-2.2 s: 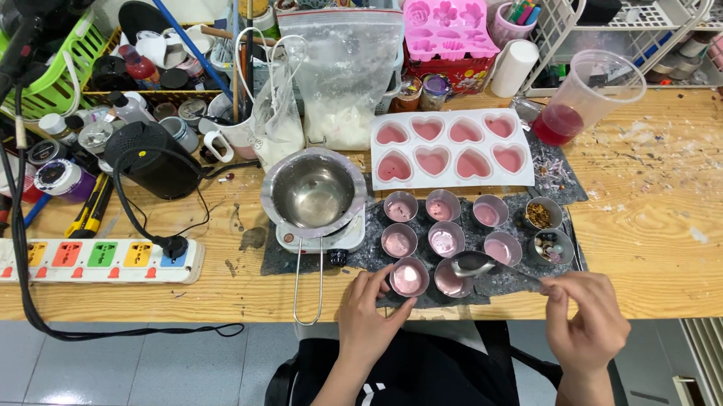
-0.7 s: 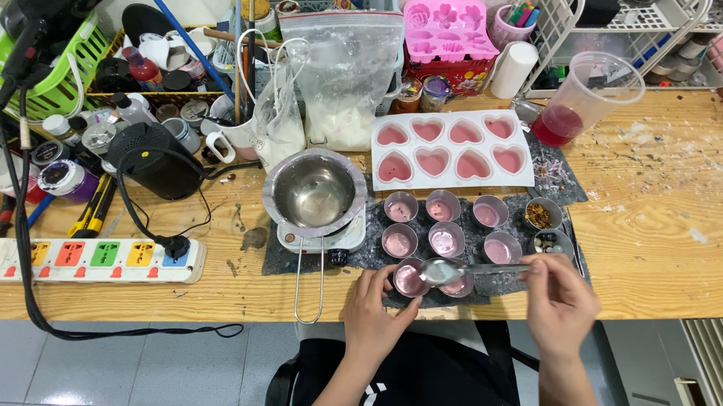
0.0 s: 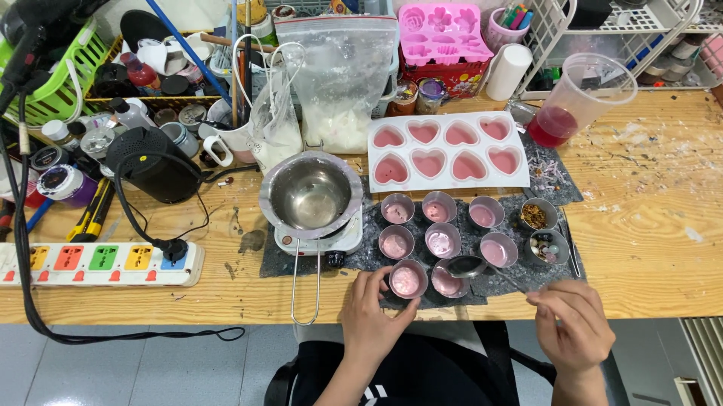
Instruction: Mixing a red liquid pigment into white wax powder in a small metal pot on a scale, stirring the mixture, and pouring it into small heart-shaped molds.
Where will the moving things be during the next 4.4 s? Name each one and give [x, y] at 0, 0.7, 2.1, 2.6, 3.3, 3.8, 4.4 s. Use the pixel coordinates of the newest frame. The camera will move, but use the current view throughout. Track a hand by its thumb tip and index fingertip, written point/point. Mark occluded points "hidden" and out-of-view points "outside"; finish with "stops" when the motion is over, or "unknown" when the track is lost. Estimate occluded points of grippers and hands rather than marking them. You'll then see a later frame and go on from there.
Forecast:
metal spoon: [483, 267] [391, 188] [329, 187] [356, 149] [376, 166] [381, 196] [386, 188]
small metal pot with wire handle: [311, 195] [311, 195] [319, 204] [316, 210] [316, 209] [311, 204] [312, 203]
left hand: [417, 302]/[391, 274] [367, 315]/[355, 280] [259, 291]/[299, 267] [273, 277]/[300, 296] [281, 276]/[301, 300] [294, 274]/[320, 295] [317, 275]/[349, 289]
right hand: [537, 293]/[536, 291] [465, 208]/[459, 198] [368, 204]/[349, 192] [413, 167]/[402, 161] [433, 185]/[423, 179] [434, 220]/[425, 215] [434, 215]/[424, 206]

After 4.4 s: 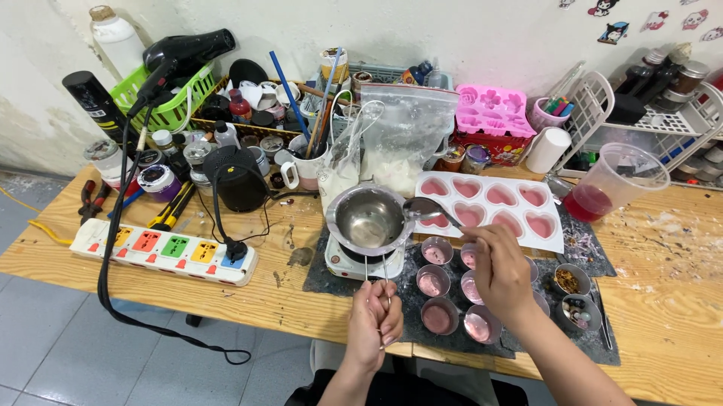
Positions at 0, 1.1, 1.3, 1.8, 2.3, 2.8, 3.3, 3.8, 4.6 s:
metal spoon: [441, 211] [450, 224] [441, 232] [444, 237] [447, 236] [445, 236] [459, 205] [449, 230] [449, 227]
left hand: [365, 279]/[390, 296] [362, 283]/[389, 298] [356, 282]/[381, 300] [351, 279]/[373, 301] [351, 278]/[372, 301] [350, 278]/[369, 301] [350, 278]/[368, 301] [354, 279]/[375, 302] [355, 278]/[375, 301]
right hand: [478, 237]/[470, 229] [506, 213]/[492, 218] [498, 210]/[482, 217] [504, 212]/[486, 218] [510, 209]/[493, 214] [508, 211]/[490, 217] [535, 180]/[518, 186] [504, 193]/[491, 199] [493, 180]/[484, 190]

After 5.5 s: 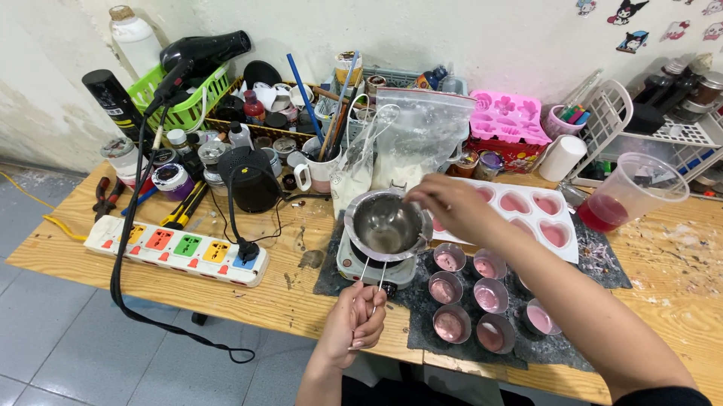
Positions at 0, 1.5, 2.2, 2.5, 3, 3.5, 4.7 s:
metal spoon: [400, 210] [411, 194] [418, 188] [434, 176] [450, 203] [433, 231] [405, 225]
left hand: [358, 279]/[374, 305] [347, 273]/[356, 301] [348, 274]/[356, 302] [349, 275]/[359, 302] [349, 275]/[363, 302] [365, 281]/[386, 302] [353, 280]/[375, 305]
right hand: [414, 202]/[409, 202] [453, 212]/[438, 202] [460, 192]/[451, 191] [487, 172]/[470, 175] [502, 207]/[486, 212] [478, 237]/[464, 236] [419, 202]/[414, 195]

